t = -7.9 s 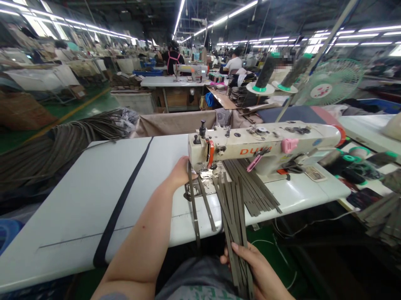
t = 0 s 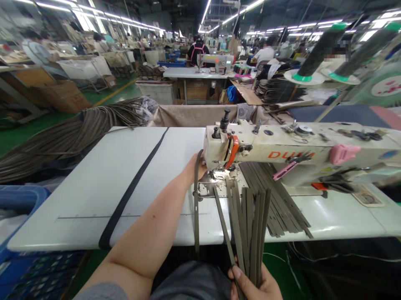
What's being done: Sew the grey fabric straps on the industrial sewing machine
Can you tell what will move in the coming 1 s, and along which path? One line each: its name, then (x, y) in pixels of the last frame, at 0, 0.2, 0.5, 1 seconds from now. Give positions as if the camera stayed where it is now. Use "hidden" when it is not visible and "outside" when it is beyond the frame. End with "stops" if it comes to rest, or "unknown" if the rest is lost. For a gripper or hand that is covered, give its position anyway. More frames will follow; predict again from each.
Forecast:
bundle of grey fabric straps: hidden (248, 233) (244, 227) (240, 223)
single grey fabric strap: hidden (222, 223) (220, 217) (218, 213)

